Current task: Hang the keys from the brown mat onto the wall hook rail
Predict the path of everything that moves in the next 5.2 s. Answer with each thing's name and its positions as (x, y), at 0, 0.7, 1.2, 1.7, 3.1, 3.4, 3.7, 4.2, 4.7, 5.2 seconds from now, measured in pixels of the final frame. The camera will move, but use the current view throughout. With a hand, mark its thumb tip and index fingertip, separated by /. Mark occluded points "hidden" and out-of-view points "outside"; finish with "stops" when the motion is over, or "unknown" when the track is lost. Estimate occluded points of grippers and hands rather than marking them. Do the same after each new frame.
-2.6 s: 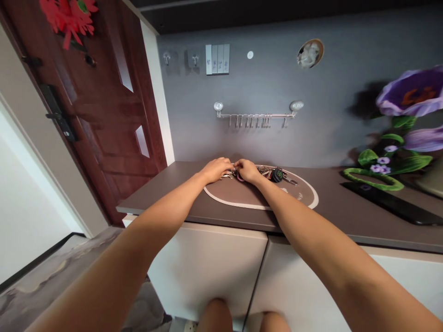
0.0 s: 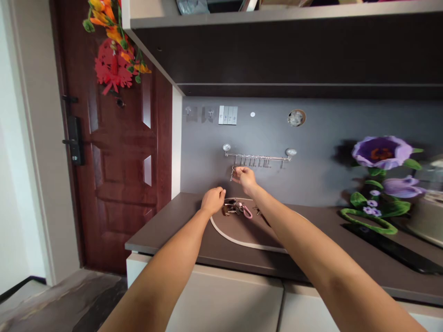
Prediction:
key bunch with brown strap: (228, 208) (228, 208) (228, 208) (228, 208) (233, 207) (232, 204) (233, 202) (233, 200) (236, 198) (240, 198)
left hand: (225, 190)/(223, 196) (226, 191)/(224, 197) (226, 191)/(224, 197) (228, 197)/(228, 199) (231, 201)/(232, 205) (230, 196)/(231, 200) (229, 191)/(229, 195) (229, 188)/(228, 194) (229, 190)/(230, 196) (235, 196)/(234, 201)
right hand: (237, 169)/(236, 169) (237, 164)/(236, 165) (239, 171)/(238, 169) (241, 182)/(239, 179) (240, 205)/(236, 205) (239, 204)/(235, 203) (239, 199)/(236, 198) (238, 197)/(238, 198) (243, 191)/(242, 193) (247, 188)/(245, 191)

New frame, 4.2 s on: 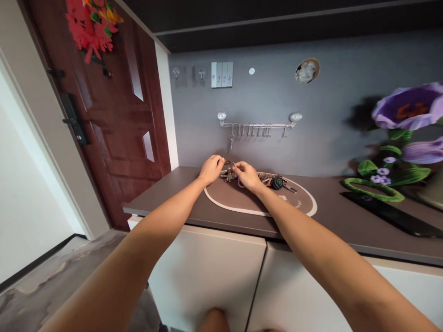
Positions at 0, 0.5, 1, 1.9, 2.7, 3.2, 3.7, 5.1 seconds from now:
key bunch with brown strap: (228, 171) (231, 169) (235, 168) (237, 143) (236, 146) stops
left hand: (223, 159)/(224, 165) (224, 161)/(226, 167) (230, 166)/(230, 172) (227, 163)/(226, 169) (224, 164)/(226, 168) (221, 165)/(224, 167) (224, 174)/(226, 173) (224, 164)/(224, 166)
right hand: (233, 167)/(233, 169) (238, 161)/(238, 164) (243, 158)/(241, 161) (244, 132)/(242, 135) (244, 136)/(242, 139) (243, 147)/(242, 144) (240, 170)/(237, 168) (235, 171)/(232, 168)

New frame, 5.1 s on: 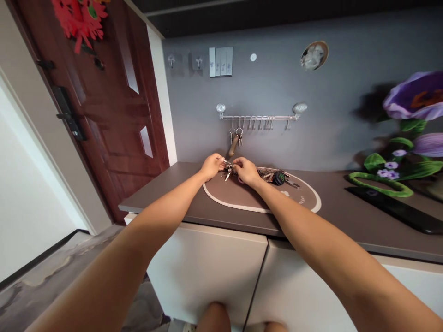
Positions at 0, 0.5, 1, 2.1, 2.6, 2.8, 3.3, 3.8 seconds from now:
bunch of silver keys: (228, 170) (230, 165) (232, 164) (243, 151) (243, 139) stops
left hand: (223, 159)/(224, 161) (222, 153)/(223, 157) (222, 152)/(223, 157) (227, 164)/(229, 166) stops
right hand: (235, 166)/(233, 163) (233, 161)/(233, 161) (236, 160)/(235, 161) (247, 144)/(246, 146) unknown

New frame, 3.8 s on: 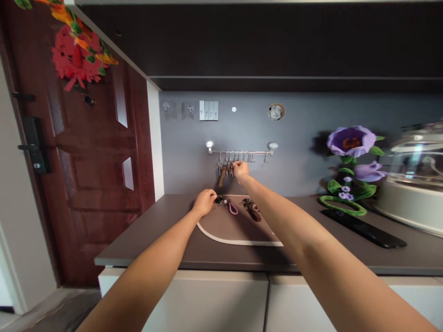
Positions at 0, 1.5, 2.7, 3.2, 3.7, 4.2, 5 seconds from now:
black-headed key on ring: (219, 200) (218, 201) (221, 197) (222, 197) (223, 197) (229, 193) (236, 166)
right hand: (234, 165)/(231, 165) (229, 200)/(225, 199) (224, 196)/(222, 194) (224, 193)/(223, 193) (227, 189)/(225, 190) (231, 186)/(229, 189) (239, 158)/(236, 160)

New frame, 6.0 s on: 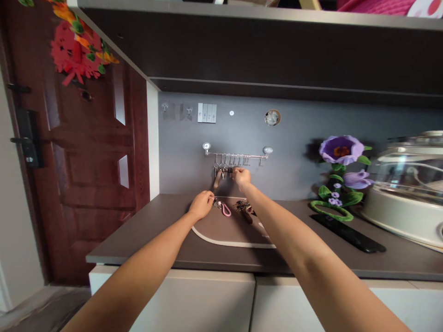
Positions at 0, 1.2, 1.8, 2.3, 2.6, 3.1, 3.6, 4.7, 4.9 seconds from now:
black-headed key on ring: hidden hidden (215, 199) (217, 195) (219, 194) (222, 195) (226, 194) (235, 168) (235, 169)
left hand: (212, 198)/(214, 199) (216, 198)/(217, 199) (215, 198)/(215, 200) (217, 190)/(218, 193) (218, 187)/(220, 189) (221, 188)/(223, 189) (222, 190)/(222, 191) (216, 196)/(218, 198) (215, 195)/(216, 199)
right hand: (235, 169)/(232, 169) (227, 200)/(224, 198) (226, 202)/(224, 202) (225, 202)/(223, 203) (225, 193)/(223, 189) (226, 190)/(225, 192) (230, 189)/(228, 190) (238, 163)/(236, 164) (238, 164)/(236, 165)

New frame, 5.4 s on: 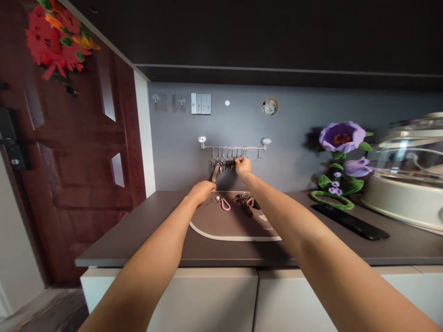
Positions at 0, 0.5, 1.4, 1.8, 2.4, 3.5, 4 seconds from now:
key with pink loop strap: (224, 204) (224, 204) (224, 204) (223, 203) (221, 198) (219, 194) (219, 194)
left hand: (211, 191)/(214, 195) (212, 191)/(214, 194) (219, 199)/(220, 200) (218, 197)/(218, 198) (216, 185)/(216, 188) (217, 179)/(216, 183) (216, 178)/(216, 182)
right hand: (237, 161)/(234, 161) (233, 166)/(231, 164) (226, 199)/(224, 198) (226, 199)/(224, 198) (225, 194)/(223, 195) (226, 189)/(217, 189) (225, 190)/(218, 189)

